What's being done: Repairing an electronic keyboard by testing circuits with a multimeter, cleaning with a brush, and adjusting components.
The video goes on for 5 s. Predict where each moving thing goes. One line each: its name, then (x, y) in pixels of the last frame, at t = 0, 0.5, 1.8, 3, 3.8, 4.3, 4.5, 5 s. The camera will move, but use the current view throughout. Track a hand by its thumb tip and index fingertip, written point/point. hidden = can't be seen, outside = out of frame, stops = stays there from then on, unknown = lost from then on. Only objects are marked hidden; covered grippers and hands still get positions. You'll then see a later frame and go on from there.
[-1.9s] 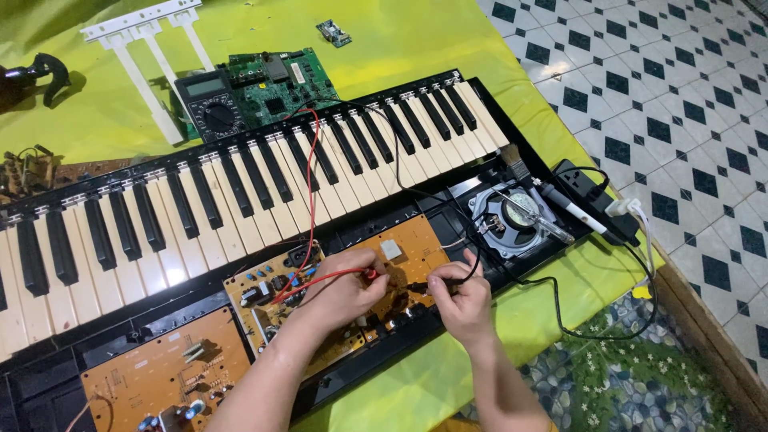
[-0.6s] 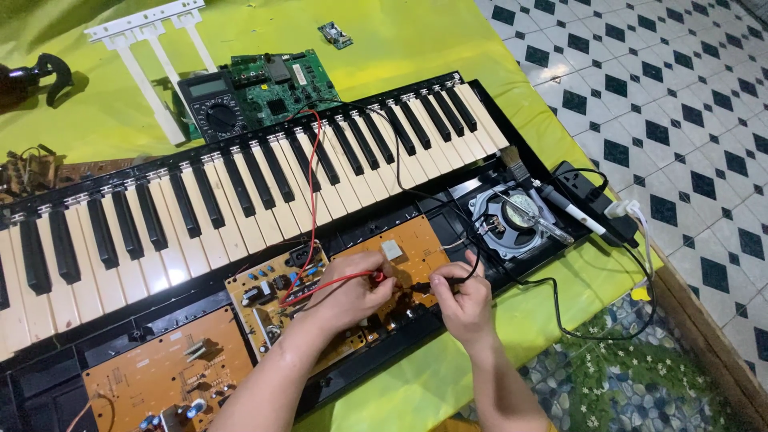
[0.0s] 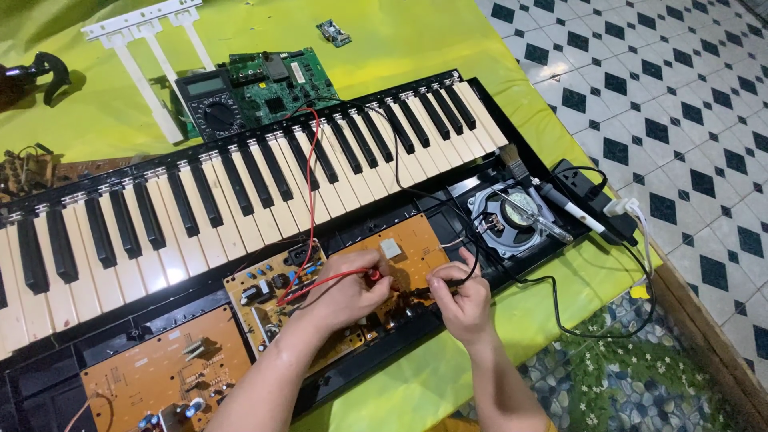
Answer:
red multimeter probe: (373, 275) (376, 277) (380, 283) (386, 293) (385, 291) (383, 290) (382, 289) (379, 285)
left hand: (389, 278)/(386, 277) (391, 280)/(386, 279) (398, 285)/(389, 287) (407, 291)/(383, 300) (404, 289)/(379, 299) (404, 290)/(382, 298) (401, 286)/(379, 298) (396, 282)/(376, 293)
right hand: (434, 275)/(431, 288) (430, 276)/(431, 289) (430, 277)/(432, 289) (425, 295)/(428, 304) (421, 292)/(425, 300) stops

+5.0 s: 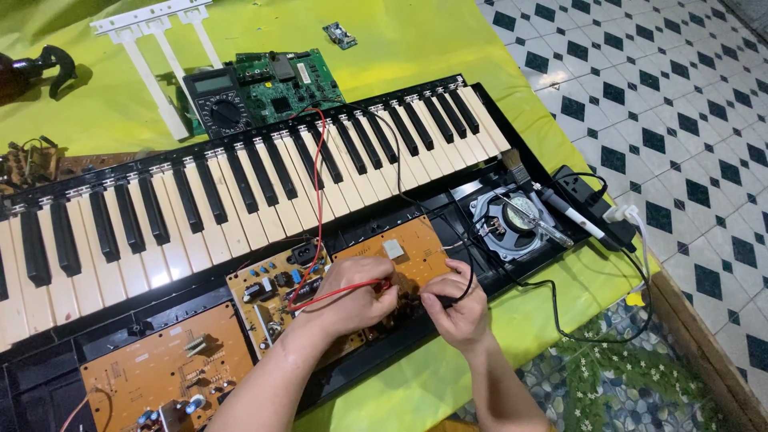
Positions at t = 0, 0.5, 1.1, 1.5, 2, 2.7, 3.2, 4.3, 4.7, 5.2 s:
left hand: (400, 282)/(379, 292) (399, 284)/(381, 292) (397, 280)/(377, 290) (397, 284)/(377, 289) (402, 291)/(386, 293) (396, 288)/(383, 293) (385, 290)/(376, 294) (379, 284)/(372, 288) stops
right hand: (424, 293)/(425, 300) (421, 292)/(424, 298) (419, 293)/(421, 298) (417, 296)/(422, 300) (419, 297)/(424, 305) (418, 298)/(422, 304) (419, 298)/(422, 302) (414, 303)/(416, 302) stops

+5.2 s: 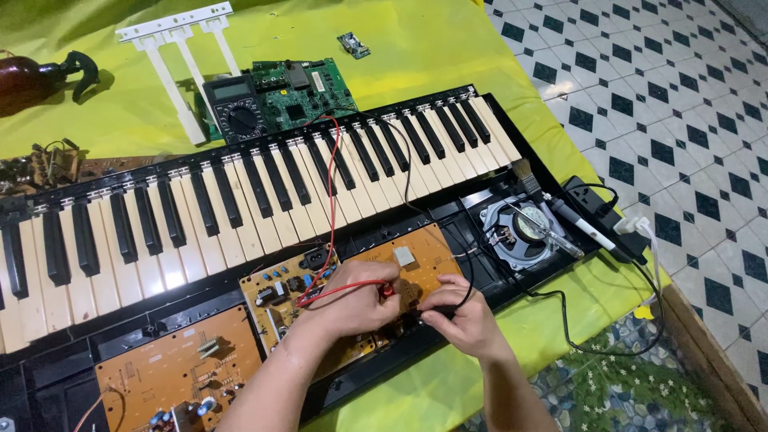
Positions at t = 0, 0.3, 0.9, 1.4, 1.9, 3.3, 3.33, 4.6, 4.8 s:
right hand: (420, 314)/(422, 311) (429, 306)/(430, 310) (433, 300)/(435, 310) (436, 299)/(436, 308) (430, 301)/(432, 308) (439, 296)/(437, 303) stops

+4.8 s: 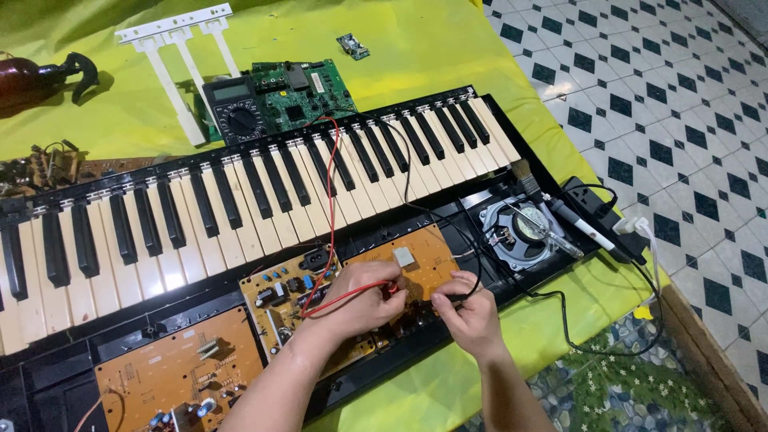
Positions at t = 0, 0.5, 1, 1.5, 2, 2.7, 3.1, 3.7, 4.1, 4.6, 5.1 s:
left hand: (396, 289)/(393, 294) (401, 294)/(396, 299) (401, 294)/(396, 298) (398, 292)/(396, 296) (413, 294)/(401, 296) (415, 298)/(406, 298) (416, 295)/(406, 298) (413, 296)/(406, 295) (406, 285)/(403, 286) (408, 286)/(403, 285) (412, 293)/(409, 290)
right hand: (435, 295)/(436, 301) (436, 294)/(436, 302) (437, 294)/(439, 302) (436, 295)/(438, 301) (444, 289)/(444, 300) (445, 286)/(443, 297) (448, 284)/(446, 295) (446, 284)/(446, 293) (443, 285)/(443, 294) (449, 282)/(445, 290) (452, 280)/(446, 293)

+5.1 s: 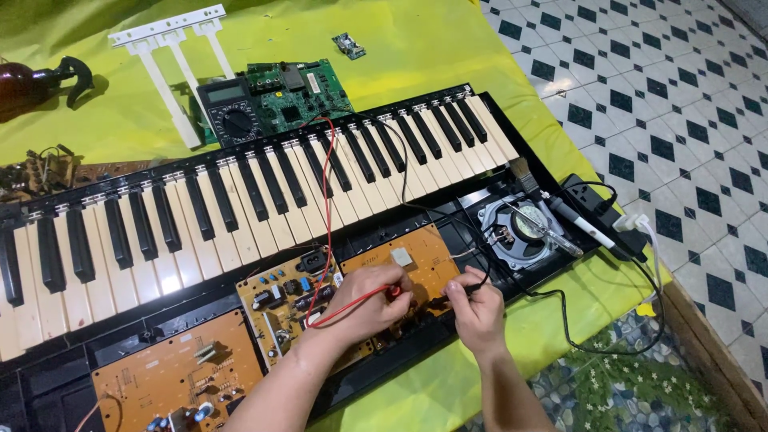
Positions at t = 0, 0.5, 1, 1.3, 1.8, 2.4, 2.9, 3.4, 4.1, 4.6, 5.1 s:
red multimeter probe: (392, 290) (392, 289) (395, 289) (388, 281) (386, 283) (370, 264) (407, 285) (412, 288) (412, 285) (410, 279) (414, 266)
black multimeter probe: (451, 294) (450, 294) (448, 291) (452, 294) (439, 299) (473, 283) (479, 277) (475, 278) (473, 276) (468, 276) (482, 274)
left hand: (409, 295)/(406, 292) (410, 294)/(407, 292) (413, 298)/(413, 289) (404, 294)/(407, 279) (400, 294)/(406, 281) (391, 270)/(393, 260) (414, 289)/(418, 282) (420, 291)/(422, 286) (417, 288)/(420, 283) (415, 282)/(418, 278) (424, 269)/(426, 263)
right hand: (450, 282)/(444, 295) (448, 283)/(444, 297) (446, 280)/(444, 295) (447, 280)/(443, 295) (429, 295)/(430, 303) (492, 275)/(478, 279) (474, 269)/(475, 274) (472, 270)/(470, 276) (469, 271)/(465, 274) (467, 272)/(464, 273) (477, 266)/(470, 268)

